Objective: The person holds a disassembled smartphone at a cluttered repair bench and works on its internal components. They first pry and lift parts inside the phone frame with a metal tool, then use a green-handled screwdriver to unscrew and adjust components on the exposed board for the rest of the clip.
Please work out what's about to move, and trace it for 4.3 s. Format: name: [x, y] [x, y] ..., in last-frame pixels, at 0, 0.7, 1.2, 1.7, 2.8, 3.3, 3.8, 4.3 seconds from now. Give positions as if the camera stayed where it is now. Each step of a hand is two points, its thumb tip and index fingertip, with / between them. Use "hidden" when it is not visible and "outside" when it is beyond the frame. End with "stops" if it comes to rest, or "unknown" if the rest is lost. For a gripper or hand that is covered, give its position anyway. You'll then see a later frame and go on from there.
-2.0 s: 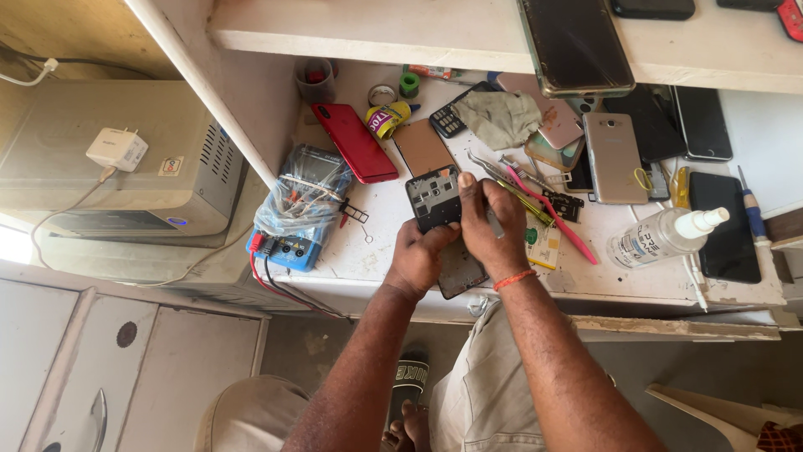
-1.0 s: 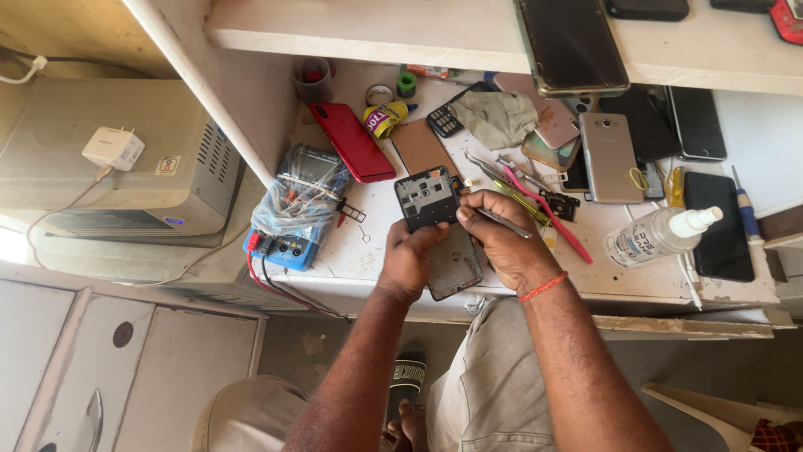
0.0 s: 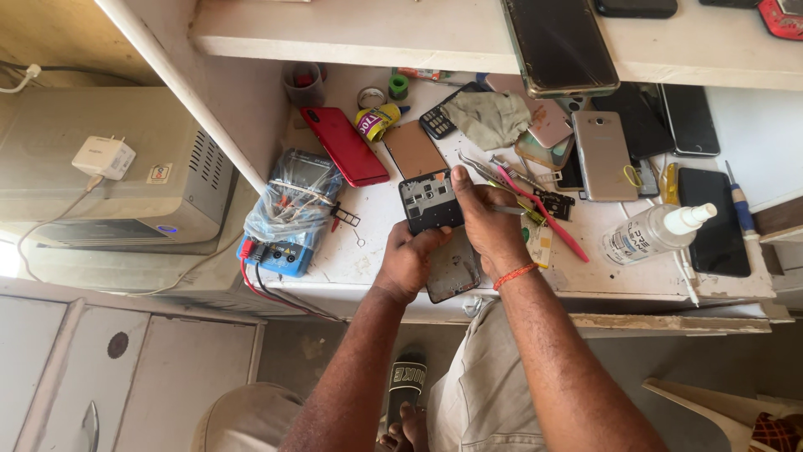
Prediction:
disassembled smartphone frame: [440, 235] [423, 226] [420, 223] [435, 229] [432, 227] [429, 226] [420, 222] [418, 221]
metal tweezers: [503, 210] [489, 234] [480, 236] [479, 200] [478, 190] [503, 250] [512, 259] [511, 256]
left hand: [443, 232]/[452, 228] [421, 218]/[426, 208] [423, 217]/[433, 214] [440, 229]/[448, 224] [436, 226]/[444, 224] [432, 224]/[440, 222] [419, 220]/[429, 212] [420, 216]/[429, 211]
right hand: [457, 171]/[466, 216] [454, 233]/[448, 211] [451, 210]/[467, 233] [436, 167]/[469, 204] [433, 174]/[449, 185] [467, 239]/[471, 246] [474, 255]/[467, 241] [468, 237]/[469, 250]

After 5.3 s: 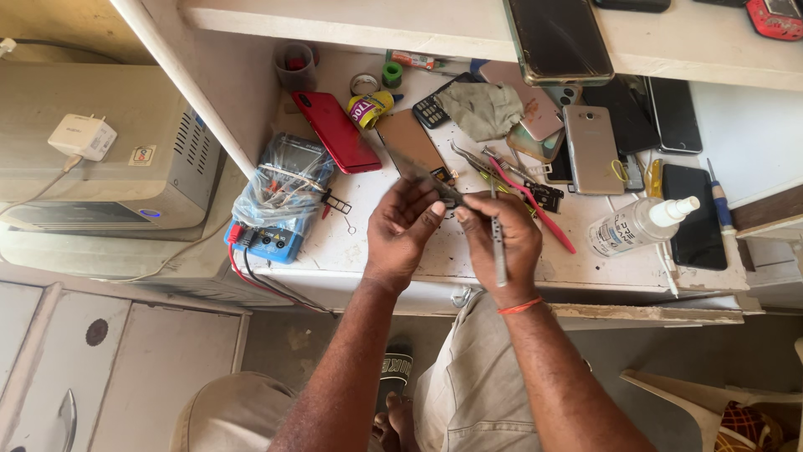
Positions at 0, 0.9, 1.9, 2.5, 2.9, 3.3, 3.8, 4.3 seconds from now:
disassembled smartphone frame: [423, 176] [408, 176] [433, 162] [428, 180] [433, 184] [439, 180] [436, 179] [430, 193]
metal tweezers: [498, 239] [477, 237] [522, 228] [513, 228] [513, 232] [517, 231] [517, 232] [514, 237]
left hand: [437, 208]/[420, 178] [418, 202]/[431, 215] [437, 205]/[436, 189] [441, 219]/[440, 207] [398, 186]/[432, 193] [426, 224]/[436, 208] [432, 228]/[437, 210] [401, 186]/[428, 197]
right hand: [460, 212]/[469, 198] [451, 216]/[452, 214] [488, 205]/[492, 201] [479, 204]/[480, 205] [476, 206]/[480, 209] [482, 201]/[485, 205] [482, 202]/[485, 205] [475, 211]/[480, 212]

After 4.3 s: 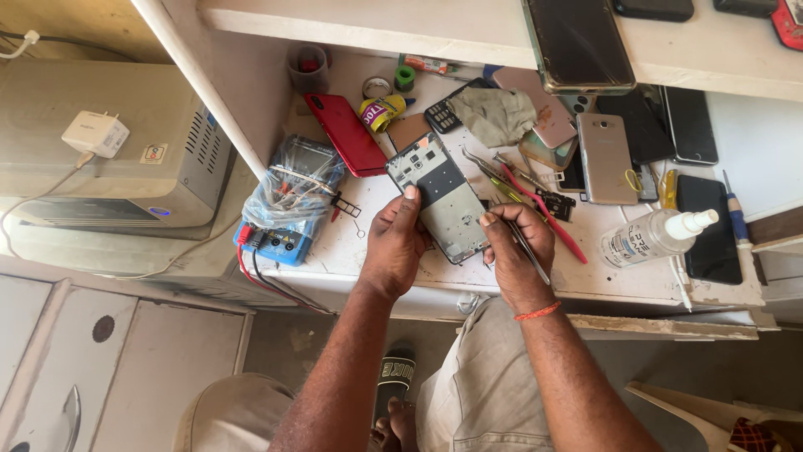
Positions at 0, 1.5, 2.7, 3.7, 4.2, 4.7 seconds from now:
disassembled smartphone frame: [439, 198] [432, 178] [432, 182] [429, 180] [425, 189] [435, 193]
metal tweezers: [523, 245] [514, 237] [513, 237] [531, 240] [532, 233] [538, 235]
left hand: [411, 190]/[437, 202] [418, 200]/[422, 184] [418, 206]/[423, 197] [412, 203]/[414, 196] [433, 219]/[425, 193] [435, 221]/[427, 204]
right hand: [484, 218]/[489, 218] [482, 216]/[480, 222] [486, 221]/[483, 225] [506, 211]/[493, 215] [497, 212]/[500, 186] [496, 221]/[504, 191]

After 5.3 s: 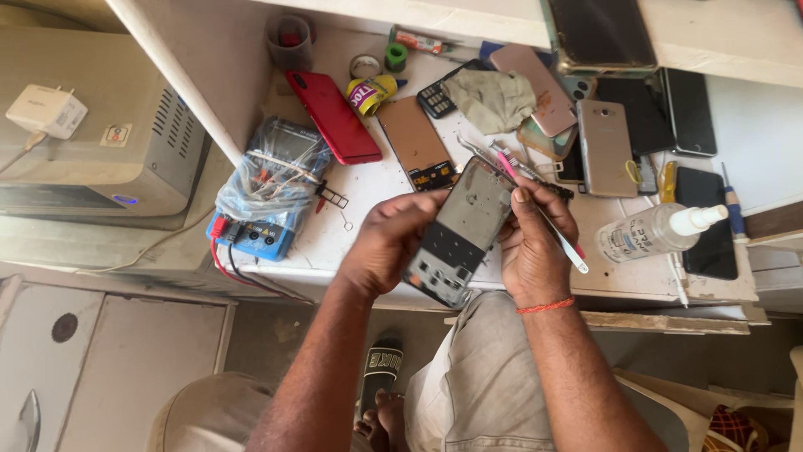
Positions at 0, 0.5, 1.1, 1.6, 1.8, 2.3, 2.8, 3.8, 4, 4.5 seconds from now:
disassembled smartphone frame: [462, 232] [466, 245] [464, 249] [459, 250] [459, 254] [455, 258] [452, 266] stops
metal tweezers: [552, 229] [553, 233] [551, 237] [550, 238] [549, 239] [545, 238] [545, 241] stops
left hand: [428, 205]/[446, 198] [444, 219]/[454, 213] [446, 217]/[452, 225] [441, 214]/[450, 217] [442, 208]/[451, 216] [439, 203]/[451, 215] [431, 205]/[438, 224] [430, 203]/[439, 218] [439, 204]/[434, 227] [440, 205]/[429, 228]
right hand: [519, 195]/[521, 179] [519, 197]/[523, 187] [514, 202]/[518, 192] [509, 203]/[514, 195] [506, 206]/[509, 197] [504, 209]/[505, 198] [503, 210]/[497, 201] stops

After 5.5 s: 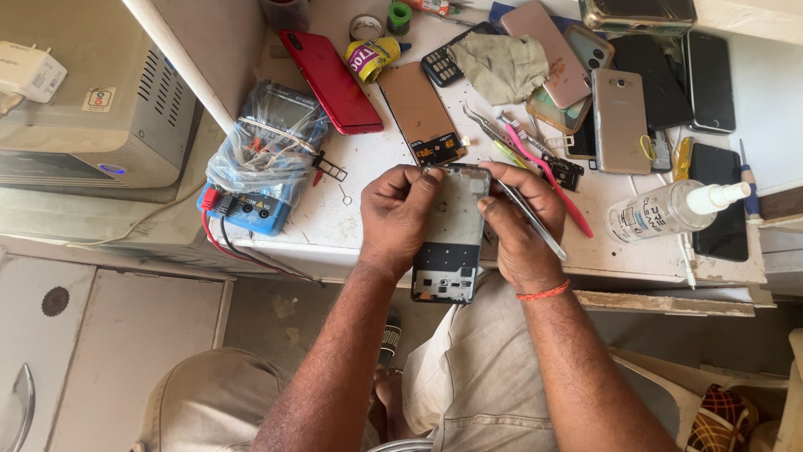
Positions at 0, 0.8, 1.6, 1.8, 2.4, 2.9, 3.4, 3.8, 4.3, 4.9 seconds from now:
disassembled smartphone frame: [450, 234] [440, 177] [443, 174] [443, 174] [443, 174] [442, 171] [410, 156] [408, 190] [423, 200] [442, 186]
metal tweezers: [529, 216] [461, 240] [466, 238] [467, 238] [466, 237] [468, 237] [604, 169] hidden hidden hidden
left hand: [433, 173]/[434, 192] [336, 156]/[420, 139] [346, 150]/[421, 137] [345, 149]/[422, 137] [338, 145]/[422, 137] [398, 162]/[414, 137] [339, 155]/[370, 127] [346, 158]/[372, 146] [369, 157]/[386, 155] [384, 152]/[401, 146]
right hand: [484, 202]/[486, 171] [450, 221]/[431, 213] [452, 219]/[436, 211] [451, 216]/[437, 211] [451, 216]/[438, 210] [454, 216]/[438, 207] [545, 172]/[523, 183] [456, 217]/[457, 214] [473, 201]/[485, 181] [527, 181]/[530, 170]

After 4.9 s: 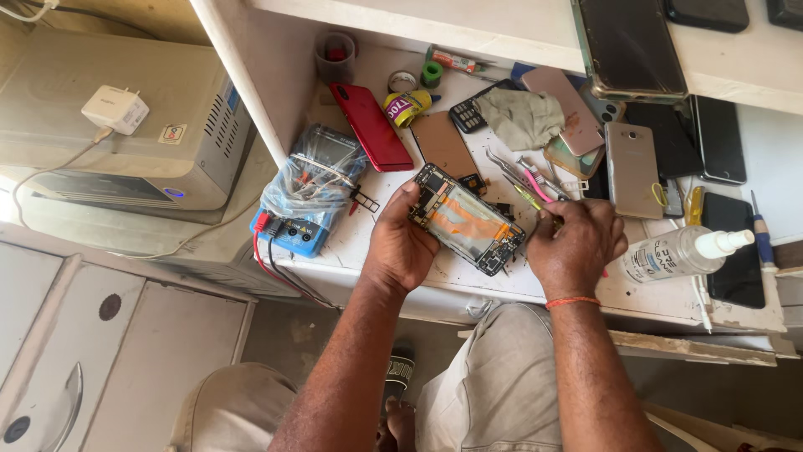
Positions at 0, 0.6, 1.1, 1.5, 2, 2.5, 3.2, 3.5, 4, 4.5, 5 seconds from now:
disassembled smartphone frame: [464, 220] [463, 218] [457, 219] [457, 220] [458, 220] [458, 220] [462, 228] [467, 233] [464, 239] stops
green-handled screwdriver: [531, 198] [516, 156] [504, 173] [496, 168] [490, 169] [492, 169] [496, 153] [489, 151] [502, 148] stops
left hand: [412, 186]/[428, 181] [406, 191]/[440, 167] [408, 190]/[440, 170] [411, 190]/[442, 173] [411, 189]/[440, 169] [411, 189]/[441, 169] [417, 192]/[448, 175] [422, 192]/[450, 182] stops
right hand: [544, 219]/[547, 209] [523, 168]/[534, 157] [498, 182]/[530, 152] [488, 174]/[514, 147] [488, 175]/[510, 151] [491, 173]/[511, 149] [465, 162]/[517, 112] [467, 161]/[520, 105] [484, 163]/[525, 118] [499, 159]/[534, 115] [492, 165]/[523, 122]

